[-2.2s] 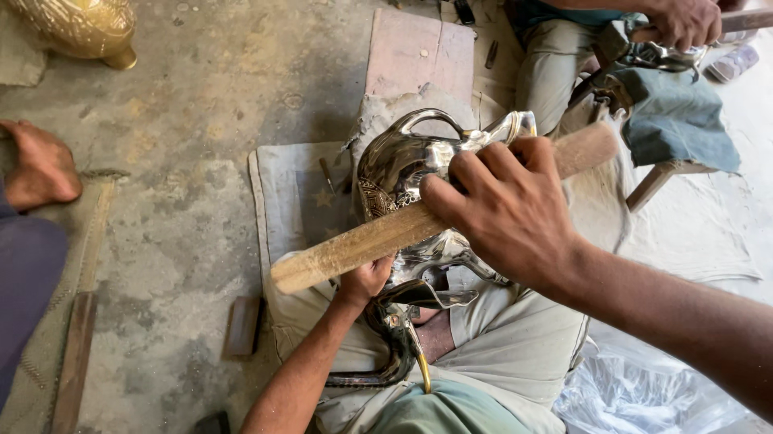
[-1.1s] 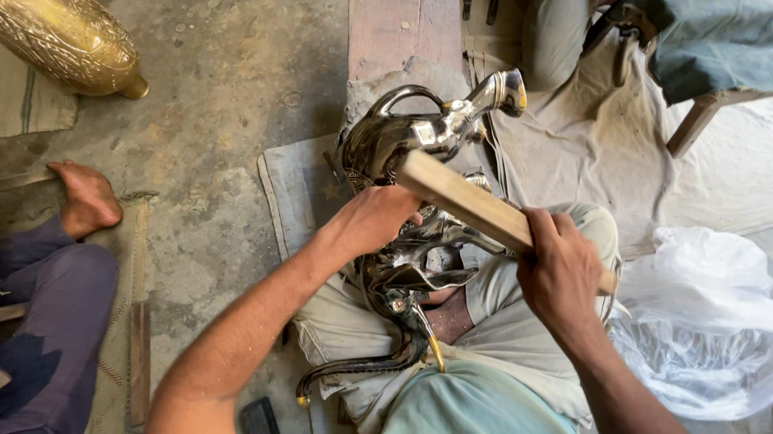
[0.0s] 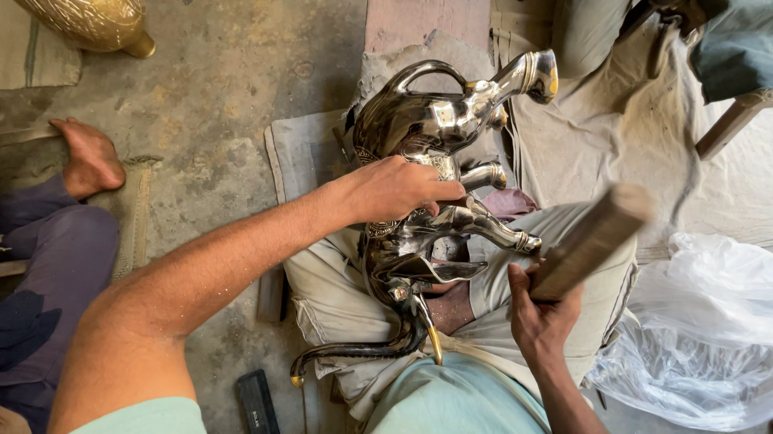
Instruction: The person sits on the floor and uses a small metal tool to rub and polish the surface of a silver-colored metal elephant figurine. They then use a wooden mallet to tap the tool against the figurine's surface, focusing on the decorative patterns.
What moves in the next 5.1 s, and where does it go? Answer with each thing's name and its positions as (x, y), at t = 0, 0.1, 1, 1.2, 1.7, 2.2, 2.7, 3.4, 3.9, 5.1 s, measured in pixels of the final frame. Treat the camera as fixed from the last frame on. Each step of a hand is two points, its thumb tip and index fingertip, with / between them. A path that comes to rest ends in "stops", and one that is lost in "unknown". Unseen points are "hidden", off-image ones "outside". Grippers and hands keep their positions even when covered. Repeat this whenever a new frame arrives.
wooden mallet stick: (586, 247) (600, 251) (539, 199) (561, 163) (458, 159) (495, 230) (486, 164) (536, 183) (494, 212) (555, 199)
small metal chisel: hidden (462, 204) (373, 173) (387, 183) (399, 182) (396, 189) (394, 196) (397, 190) hidden (396, 186)
left hand: (429, 201)/(454, 195) (426, 197)/(458, 197) (391, 182)/(381, 167) (403, 192)/(393, 173) (414, 198)/(403, 174) (413, 194)/(449, 193) (407, 207)/(400, 194) (411, 203)/(400, 185) (408, 208)/(407, 192) (412, 200)/(404, 181)
right hand: (515, 269)/(543, 263) (515, 267)/(538, 265) (513, 261)/(553, 235) (518, 251)/(567, 188) (539, 219)/(540, 180) (523, 268)/(542, 247) (527, 231)/(539, 200) (512, 248)/(550, 244) (516, 223)/(535, 207) (525, 230)/(550, 238)

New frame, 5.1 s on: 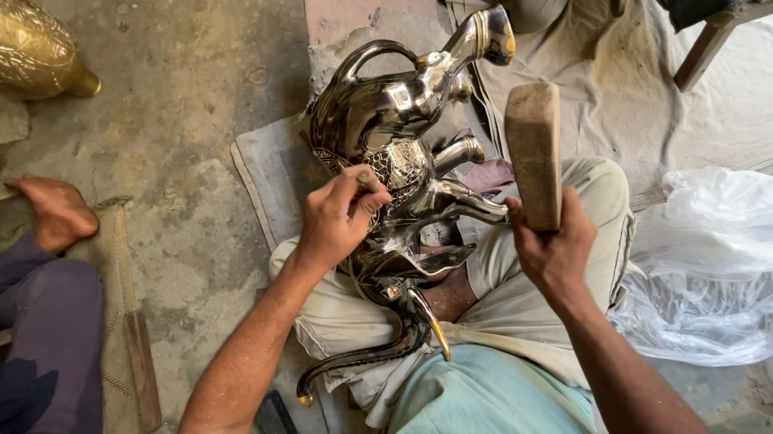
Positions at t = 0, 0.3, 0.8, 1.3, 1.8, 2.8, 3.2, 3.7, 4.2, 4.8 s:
wooden mallet stick: (535, 163) (496, 162) (452, 184) (502, 188) (479, 218) (498, 198) (485, 175) (494, 183) (462, 214) (470, 206)
small metal chisel: (367, 181) (383, 190) (398, 194) (414, 197) (432, 219) (376, 209) (353, 205) (385, 208) hidden hidden
left hand: (386, 193)/(374, 174) (395, 203)/(384, 181) (390, 206)/(386, 183) (388, 201)/(413, 186) (393, 212)/(417, 207) (364, 216)/(366, 206) (377, 209)/(359, 198) (387, 210)/(390, 192) (403, 214)/(428, 207) (374, 208)/(400, 190)
right hand: (509, 201)/(537, 204) (509, 200)/(540, 199) (502, 211)/(527, 197) (483, 216)/(510, 217) (470, 221)/(485, 220) (507, 188)/(519, 182) (517, 220)/(542, 203) (505, 225)/(532, 214) (478, 230)/(495, 219) (505, 201)/(515, 191)

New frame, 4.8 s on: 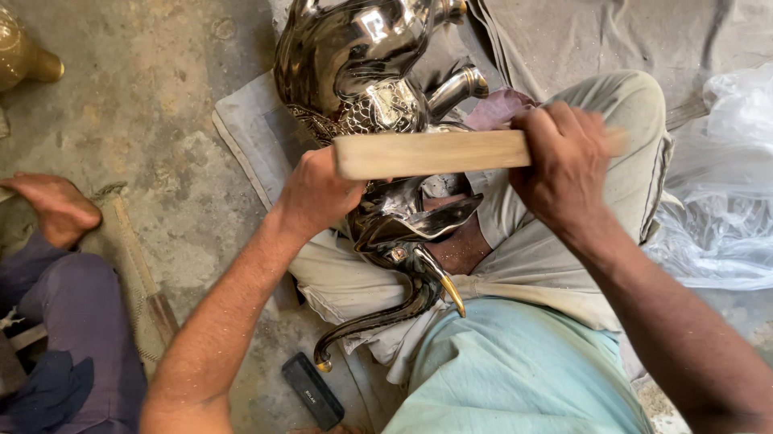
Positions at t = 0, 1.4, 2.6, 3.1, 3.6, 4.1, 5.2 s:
wooden mallet stick: (473, 151) (516, 109) (463, 176) (523, 38) (428, 176) (491, 127) (495, 86)
small metal chisel: hidden (393, 160) hidden (350, 188) hidden hidden (390, 162)
left hand: (365, 167)/(391, 143) (393, 164)/(391, 145) (399, 165)/(419, 152) (376, 175)/(358, 175) (394, 189)/(373, 177) (393, 167)/(395, 163) (396, 167)/(383, 147)
right hand: (513, 140)/(524, 127) (527, 152)/(559, 142) (495, 159)/(515, 156) (547, 111)/(572, 62) (477, 141)/(440, 102) (576, 84)/(546, 70) (547, 94)/(546, 58)

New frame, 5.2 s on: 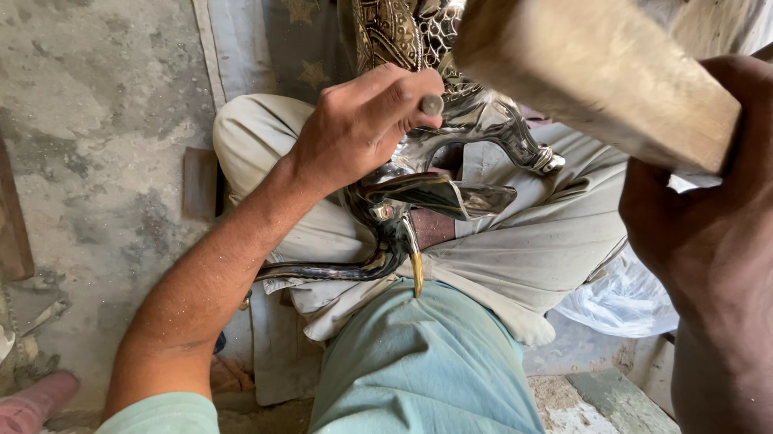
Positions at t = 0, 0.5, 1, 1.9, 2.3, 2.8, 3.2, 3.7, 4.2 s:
wooden mallet stick: (610, 84) (649, 80) (541, 141) (559, 143) (572, 130) (629, 109) (563, 124) (679, 69) (577, 117)
small metal chisel: (430, 106) (423, 119) hidden hidden (447, 100) (461, 117) (440, 112) (414, 107) hidden
left hand: (427, 115)/(438, 84) (414, 114)/(422, 98) (410, 149)/(409, 111) (436, 113)/(468, 86) (437, 115)/(454, 79) (431, 119)/(456, 92) (420, 128)/(415, 101) (429, 127)/(415, 100) (445, 108)/(469, 93)
right hand: (654, 123)/(699, 85) (656, 113)/(665, 105) (611, 91)/(641, 78) (584, 173)/(600, 169) (604, 157)/(607, 145) (612, 142)/(623, 137) (648, 122)/(648, 121) (651, 127)/(653, 124) (630, 145)/(642, 130)

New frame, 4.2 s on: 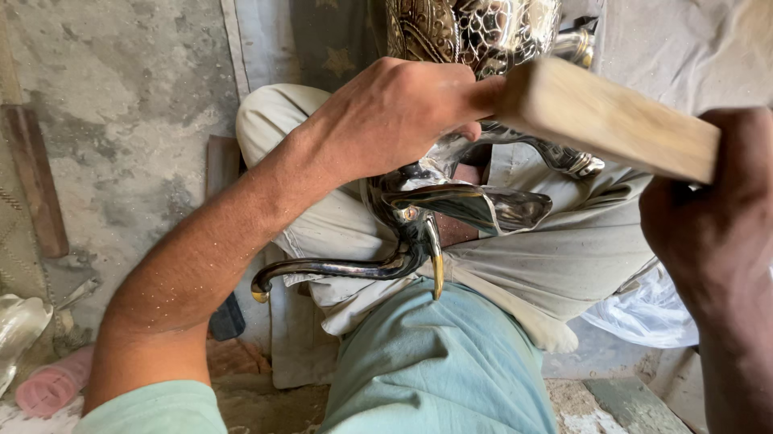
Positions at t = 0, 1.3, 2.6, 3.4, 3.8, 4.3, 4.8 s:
wooden mallet stick: (622, 123) (488, 173) (488, 173) (526, 284) (561, 274) (566, 133) (594, 169)
small metal chisel: hidden (543, 299) (544, 279) (564, 313) (618, 323) (576, 206) (577, 197)
rectangular sharpening stone: (222, 165) (222, 165) (222, 165) (220, 164) (140, 110) (566, 61) (571, 72)
left hand: (475, 108)/(503, 94) (554, 327)/(572, 311) (575, 269)/(580, 246) (246, 162)/(207, 137) (186, 115)/(99, 67) (520, 43)/(598, 7) (552, 128)/(598, 22)
right hand: (680, 156)/(697, 140) (553, 274)/(531, 221) (537, 279)/(539, 253) (545, 326)/(551, 307) (590, 338)/(601, 310) (543, 196)/(580, 175) (545, 198)/(586, 168)

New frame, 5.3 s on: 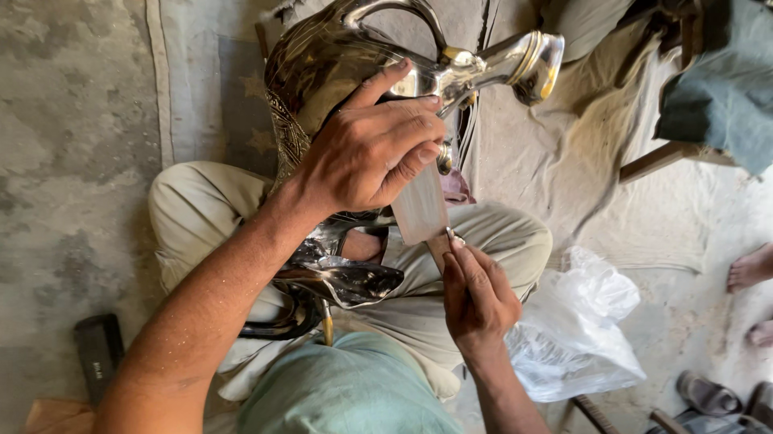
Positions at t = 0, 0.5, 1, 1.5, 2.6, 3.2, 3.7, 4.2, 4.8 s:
small metal chisel: (455, 242) (453, 246) (455, 238) (454, 201) (463, 251) (462, 233) (468, 191) (469, 221) (470, 212)
rectangular sharpening stone: (418, 195) (421, 201) (425, 199) (430, 197) (429, 201) (435, 200) stops
left hand: (435, 152)/(437, 135) (443, 155)/(443, 143) (448, 151)/(450, 134) (456, 149)/(458, 125) (457, 155)/(455, 136) (468, 156)/(462, 136) (469, 153)/(467, 132) (474, 154)/(472, 133) (461, 149)/(467, 132)
right hand: (450, 257)/(462, 241) (455, 262)/(458, 245) (461, 243)/(458, 230) (464, 219)/(461, 211) (473, 266)/(472, 236) (469, 233)/(467, 220) (477, 210)/(473, 206) (482, 212)/(479, 201) (482, 214)/(478, 208)

